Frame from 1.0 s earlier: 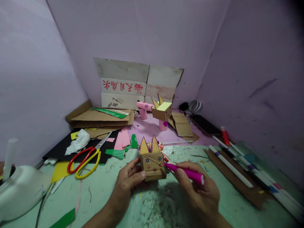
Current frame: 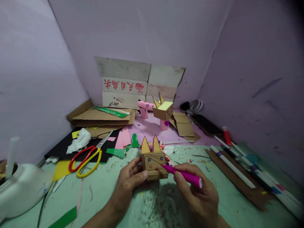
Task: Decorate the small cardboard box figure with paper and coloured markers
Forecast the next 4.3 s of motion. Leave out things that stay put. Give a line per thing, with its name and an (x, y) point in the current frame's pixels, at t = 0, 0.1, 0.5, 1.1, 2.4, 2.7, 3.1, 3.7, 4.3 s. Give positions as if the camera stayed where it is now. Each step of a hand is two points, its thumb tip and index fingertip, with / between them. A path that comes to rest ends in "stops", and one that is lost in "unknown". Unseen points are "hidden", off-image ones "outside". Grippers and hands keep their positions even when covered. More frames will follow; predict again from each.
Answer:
magenta marker: (182, 175) (181, 179) (175, 178) (170, 176) (171, 176) (170, 175) (171, 177) (170, 177) (177, 174)
right hand: (176, 173)/(174, 170) (173, 176)/(172, 173) (170, 174)/(167, 172) (165, 174)/(162, 171) (165, 174)/(162, 170) (166, 174)/(162, 170) (165, 174)/(161, 170) (164, 175)/(161, 170) (172, 171)/(169, 168)

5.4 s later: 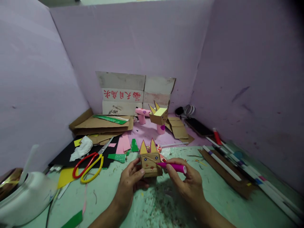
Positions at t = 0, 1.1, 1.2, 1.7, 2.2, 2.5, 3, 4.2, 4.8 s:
small cardboard box figure with pointed ears and blue eyes: (151, 163) (152, 165) (152, 164) (152, 164) (152, 164) (152, 164) (152, 164) (145, 161) (145, 161)
magenta marker: (172, 167) (166, 170) (166, 170) (164, 171) (164, 171) (165, 171) (166, 172) (186, 156) (167, 180)
small translucent cap of magenta marker: hidden hidden hidden hidden hidden hidden hidden (136, 195) (144, 189)
left hand: (146, 168)/(142, 158) (147, 170)/(142, 159) (147, 170)/(142, 159) (148, 171)/(141, 158) (148, 171)/(142, 159) (148, 171)/(142, 159) (148, 170)/(142, 159) (135, 198)/(136, 193) (146, 193)/(144, 199)
right hand: (168, 165)/(166, 164) (163, 170)/(160, 167) (162, 169)/(159, 166) (160, 170)/(158, 167) (161, 170)/(158, 167) (162, 170)/(158, 167) (161, 171)/(158, 168) (183, 151)/(180, 155) (163, 178)/(161, 180)

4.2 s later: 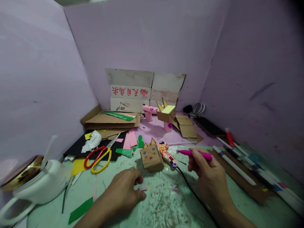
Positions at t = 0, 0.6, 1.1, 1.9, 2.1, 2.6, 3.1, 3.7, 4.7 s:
magenta marker: (195, 154) (175, 176) (171, 185) (178, 185) (177, 187) (177, 187) (178, 187) (178, 187) (177, 190)
small translucent cap of magenta marker: (143, 188) (151, 183) (151, 185) (152, 181) (151, 179) (152, 181) stops
left hand: (142, 191)/(143, 186) (153, 187)/(151, 192) (154, 186)/(153, 190) (159, 185)/(152, 185) (159, 183)/(153, 185) (161, 186)/(153, 186) (160, 185)/(153, 186) (161, 187)/(154, 186) (156, 187)/(152, 182)
right hand: (193, 149)/(188, 152) (171, 174)/(168, 175) (166, 187)/(164, 184) (174, 186)/(170, 182) (172, 188)/(169, 185) (171, 187)/(169, 184) (171, 187)/(170, 185) (172, 187)/(170, 186) (171, 188)/(169, 188)

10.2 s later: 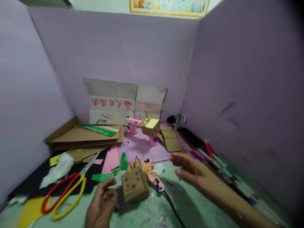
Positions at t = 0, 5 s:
left hand: (118, 194)/(113, 183) (94, 182)/(94, 187)
right hand: (174, 168)/(169, 156) (182, 222)/outside

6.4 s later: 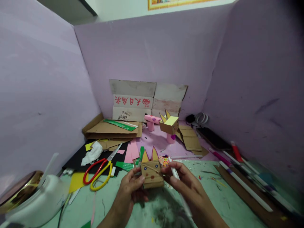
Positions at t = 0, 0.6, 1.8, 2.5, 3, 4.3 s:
small cardboard box figure with pointed ears and blue eyes: (152, 173) (161, 180) (163, 182) stops
long white marker with pink band: (181, 188) (218, 185) (199, 202) stops
left hand: (147, 175)/(143, 168) (155, 182)/(152, 171) (158, 186)/(154, 172) stops
right hand: (173, 177)/(170, 168) (200, 175)/(185, 171) (175, 189)/(175, 194) (173, 187)/(174, 196) (171, 188)/(173, 198) (172, 187)/(174, 194)

